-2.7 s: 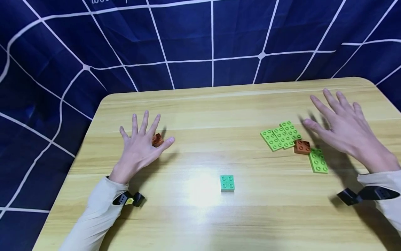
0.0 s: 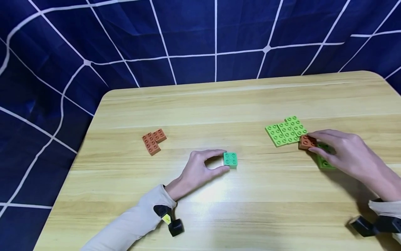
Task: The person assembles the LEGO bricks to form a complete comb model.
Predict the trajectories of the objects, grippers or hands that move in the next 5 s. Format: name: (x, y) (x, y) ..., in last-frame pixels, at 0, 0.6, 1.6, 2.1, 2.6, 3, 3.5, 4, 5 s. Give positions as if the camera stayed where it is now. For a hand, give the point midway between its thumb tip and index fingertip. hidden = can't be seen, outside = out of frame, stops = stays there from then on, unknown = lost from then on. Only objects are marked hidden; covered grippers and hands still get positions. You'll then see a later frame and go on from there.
brown 2x2 brick: (307, 142) (284, 144) (244, 151) (234, 153) stops
right hand: (317, 141) (294, 145) (251, 153) (242, 156) (240, 157) (239, 158) (238, 158) (244, 162) (244, 164)

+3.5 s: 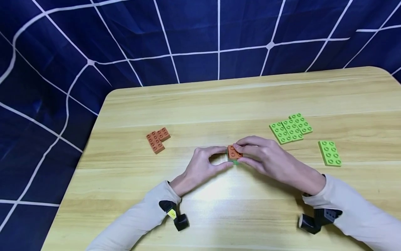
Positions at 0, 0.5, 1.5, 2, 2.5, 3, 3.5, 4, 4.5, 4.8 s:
lime green 2x4 plate: (330, 153) (330, 153) (330, 153) (330, 153) (330, 153) (329, 152) (329, 153) (322, 152) (310, 147) (301, 144)
left hand: (238, 158) (236, 163) (236, 165) (237, 164) (237, 164) (237, 165) (239, 167) stops
right hand: (243, 156) (249, 160) (249, 162) (250, 161) (281, 146) (333, 147) (342, 155) (336, 155) (321, 147) (313, 147)

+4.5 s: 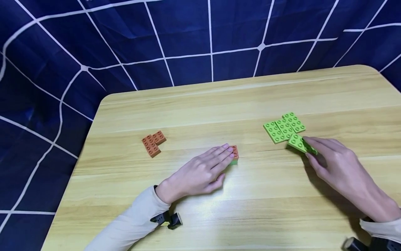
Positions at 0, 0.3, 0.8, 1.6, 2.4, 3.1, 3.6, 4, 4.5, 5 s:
lime green 2x4 plate: (303, 145) (294, 143) (281, 144) (253, 152) (239, 153) stops
left hand: (236, 167) (236, 167) (237, 168) (232, 159) (231, 158) (235, 164) stops
right hand: (313, 145) (306, 145) (292, 146) (264, 155) (249, 155) (248, 155) (252, 158) stops

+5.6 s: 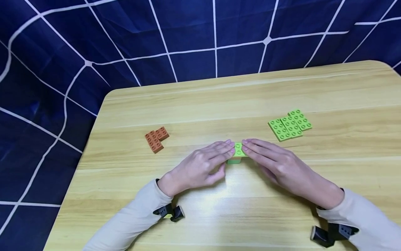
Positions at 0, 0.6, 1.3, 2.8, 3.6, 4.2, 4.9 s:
brown 2x2 brick: (162, 133) (162, 133) (162, 134) (184, 134) (211, 143) (227, 149) (232, 148)
left hand: (236, 161) (222, 154) (170, 136) (191, 133) (219, 145) (236, 153) (236, 157)

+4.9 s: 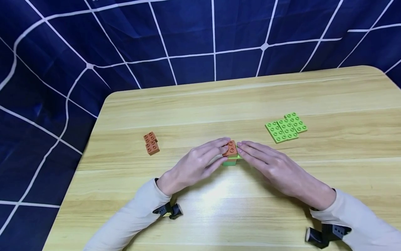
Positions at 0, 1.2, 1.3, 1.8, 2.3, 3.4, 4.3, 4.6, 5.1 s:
lime green 2x4 plate: (276, 132) (276, 132) (276, 132) (276, 132) (276, 132) (270, 138) (268, 137) (266, 131) (266, 130)
right hand: (254, 156) (248, 157) (248, 158) (248, 158) (247, 158) (278, 143) (277, 140) (278, 139) (276, 137)

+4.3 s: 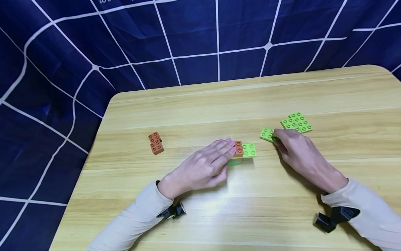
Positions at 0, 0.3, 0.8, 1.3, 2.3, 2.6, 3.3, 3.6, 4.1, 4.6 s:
lime green 2x4 plate: (273, 137) (270, 131) (271, 129) (262, 136) (246, 147) (244, 146) stops
right hand: (282, 140) (283, 138) (281, 136) (273, 141) (257, 151) (255, 152) (253, 154) (253, 153) (252, 152) (256, 152)

